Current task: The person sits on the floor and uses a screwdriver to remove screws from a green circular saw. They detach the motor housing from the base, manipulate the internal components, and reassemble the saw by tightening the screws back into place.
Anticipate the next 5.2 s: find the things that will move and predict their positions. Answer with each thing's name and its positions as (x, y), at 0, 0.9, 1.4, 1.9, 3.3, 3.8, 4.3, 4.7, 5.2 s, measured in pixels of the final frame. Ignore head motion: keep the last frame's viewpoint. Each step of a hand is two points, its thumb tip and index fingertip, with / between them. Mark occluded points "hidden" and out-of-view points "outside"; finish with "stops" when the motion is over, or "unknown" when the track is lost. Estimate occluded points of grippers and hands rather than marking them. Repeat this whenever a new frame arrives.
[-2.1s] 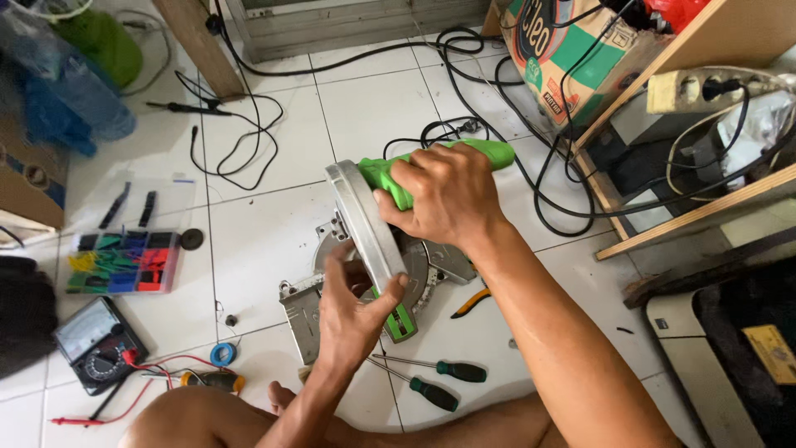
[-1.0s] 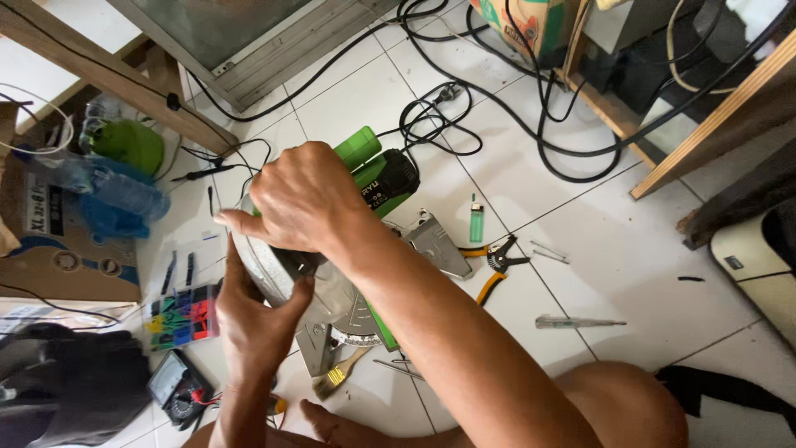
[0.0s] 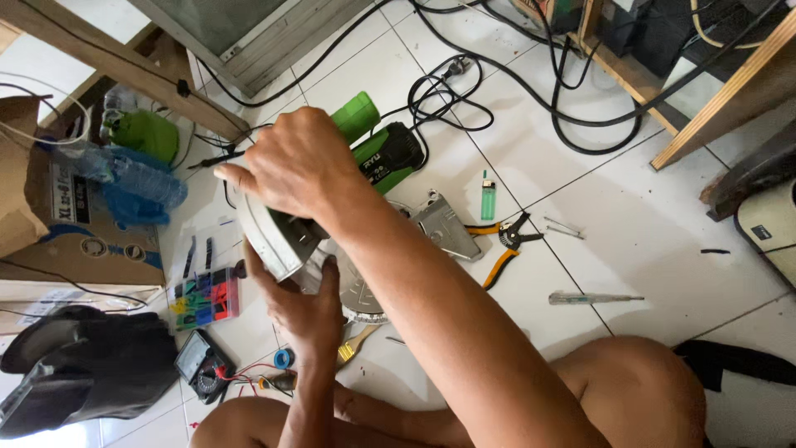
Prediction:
green and silver miter saw: (346, 218) (302, 272) (309, 262) (294, 252) (294, 246) (295, 254) (298, 259) stops
left hand: (333, 258)/(242, 236) (458, 424)/(452, 425) (440, 423)/(434, 433) (448, 393)/(445, 397) (309, 298)/(338, 265) (288, 308)/(331, 284) (305, 310)/(338, 306) (311, 312)/(332, 312) (309, 315)/(327, 317)
right hand: (223, 175)/(293, 185) (202, 182)/(289, 184) (216, 167)/(290, 162) (237, 158)/(300, 143) (238, 177)/(285, 158) (258, 182)/(312, 166) (259, 199)/(311, 177) (253, 199)/(308, 178) (250, 202)/(307, 180)

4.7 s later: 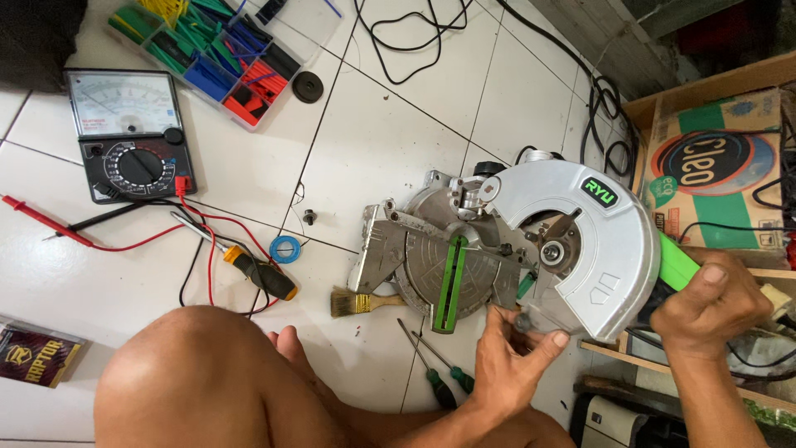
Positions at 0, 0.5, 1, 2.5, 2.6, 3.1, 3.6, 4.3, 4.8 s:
green and silver miter saw: (532, 249) (531, 249) (526, 256) (537, 242) (539, 239) (539, 238) (537, 245) (542, 244) (542, 266)
left hand: (561, 336)/(526, 327) (562, 339)/(532, 334) (511, 318)/(511, 332) (484, 203)/(490, 217) (486, 202)/(488, 216) (489, 203)/(488, 215) (487, 204)/(487, 216) (486, 208)/(479, 201) (475, 195)/(471, 185)
right hand: (715, 266)/(683, 262) (715, 267)/(680, 261) (689, 299)/(659, 283) (724, 229)/(695, 240) (725, 229)/(696, 242) (722, 230)/(692, 231) (721, 260)/(693, 278) (715, 265)/(684, 254) (653, 329)/(641, 304)

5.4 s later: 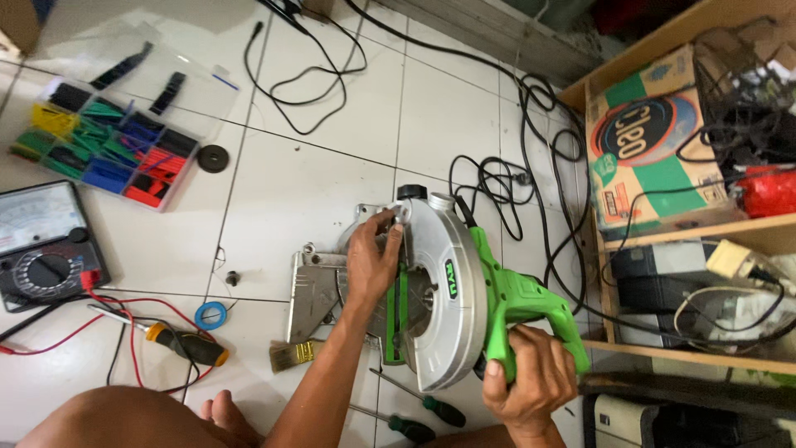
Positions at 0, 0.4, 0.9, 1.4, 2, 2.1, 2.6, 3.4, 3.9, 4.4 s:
green and silver miter saw: (435, 292) (448, 293) (494, 300) (517, 312) (499, 310) (499, 310) (497, 309) (497, 311) (495, 309) (513, 295)
left hand: (398, 227)/(390, 212) (410, 237)/(401, 222) (495, 344)/(439, 270) (489, 352)/(464, 300) (472, 360)/(431, 278) (471, 365)/(430, 278) (475, 385)/(428, 296) (475, 384)/(428, 297) (461, 373)/(411, 295) (437, 328)/(410, 270)
right hand: (497, 364)/(505, 338) (499, 366)/(506, 341) (530, 385)/(523, 345) (561, 394)/(537, 357) (547, 390)/(526, 359) (545, 390)/(526, 360) (541, 391)/(521, 359) (542, 391)/(523, 357) (549, 387)/(527, 365) (552, 342)/(540, 349)

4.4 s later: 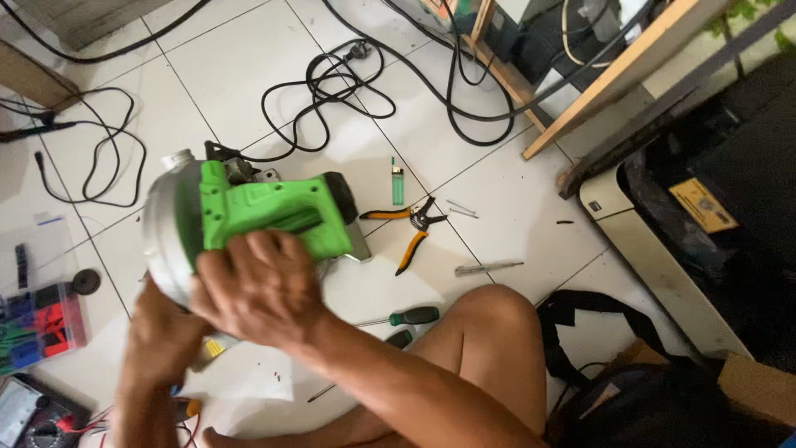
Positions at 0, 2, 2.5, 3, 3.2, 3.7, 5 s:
green and silver miter saw: (249, 224) hidden hidden hidden (181, 216) (173, 232) (168, 231)
orange-handled wire stripper pliers: (409, 228) (409, 228) (409, 228) (430, 264) (441, 262) stops
right hand: (192, 275)/(222, 277) (521, 264)/(513, 251) (389, 261)/(386, 228) (431, 228)/(425, 224) (437, 212)/(427, 205) (433, 222)/(423, 213) (404, 256)/(400, 253)

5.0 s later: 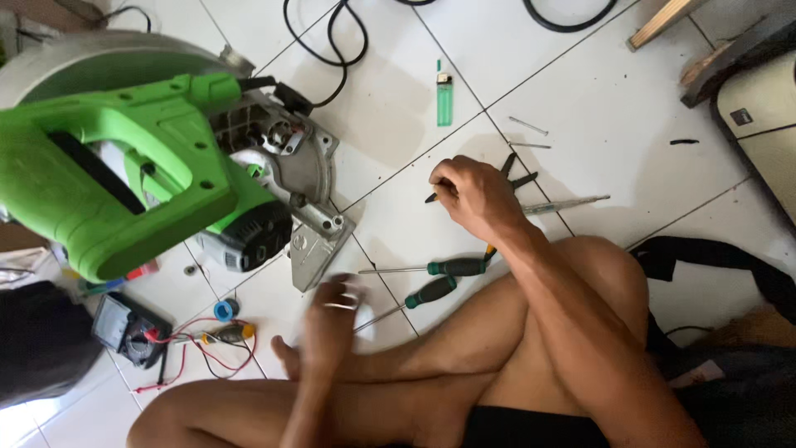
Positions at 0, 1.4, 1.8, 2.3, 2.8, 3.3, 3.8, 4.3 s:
green-handled screwdriver: (435, 268) (389, 248) (447, 257) (418, 264) (419, 262) (420, 262) (355, 178) (326, 146)
small screw: hidden (375, 263) (351, 259) (320, 253) (322, 251) (324, 246) (275, 119) (272, 115)
left hand: (342, 288)/(342, 279) (376, 270)/(375, 258) (351, 269)/(350, 271) (312, 254)/(318, 249) (314, 256)/(318, 251) (318, 249)/(322, 247) (277, 131)/(275, 120) (272, 117)/(259, 100)
right hand: (442, 187)/(437, 182) (387, 258)/(389, 254) (434, 278)/(443, 257) (419, 280)/(418, 262) (419, 276)/(415, 258) (419, 275)/(420, 261) (355, 188)/(357, 175) (328, 160)/(332, 152)

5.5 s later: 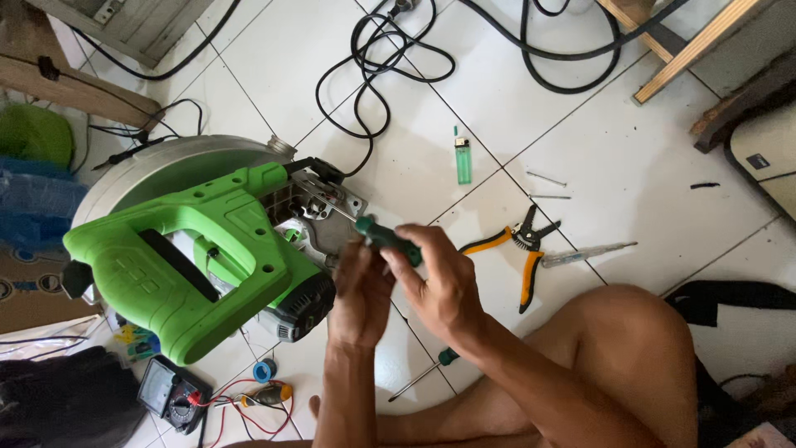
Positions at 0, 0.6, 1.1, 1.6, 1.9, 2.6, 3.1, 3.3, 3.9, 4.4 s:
left hand: (366, 247)/(371, 228) (370, 250)/(380, 225) (368, 241)/(381, 219) (375, 227)/(379, 209) (372, 225)/(372, 207) (338, 208)/(328, 186) (337, 206)/(329, 182) (337, 205)/(329, 181) (324, 221)/(323, 194) (67, 322)/(37, 334)
right hand: (391, 246)/(395, 227) (386, 268)/(407, 256) (391, 258)/(410, 253) (386, 249)/(410, 243) (387, 251)/(412, 249) (399, 254)/(402, 224) (408, 248)/(395, 225) (403, 248)/(391, 225) (388, 249)/(415, 246) (374, 243)/(387, 227)

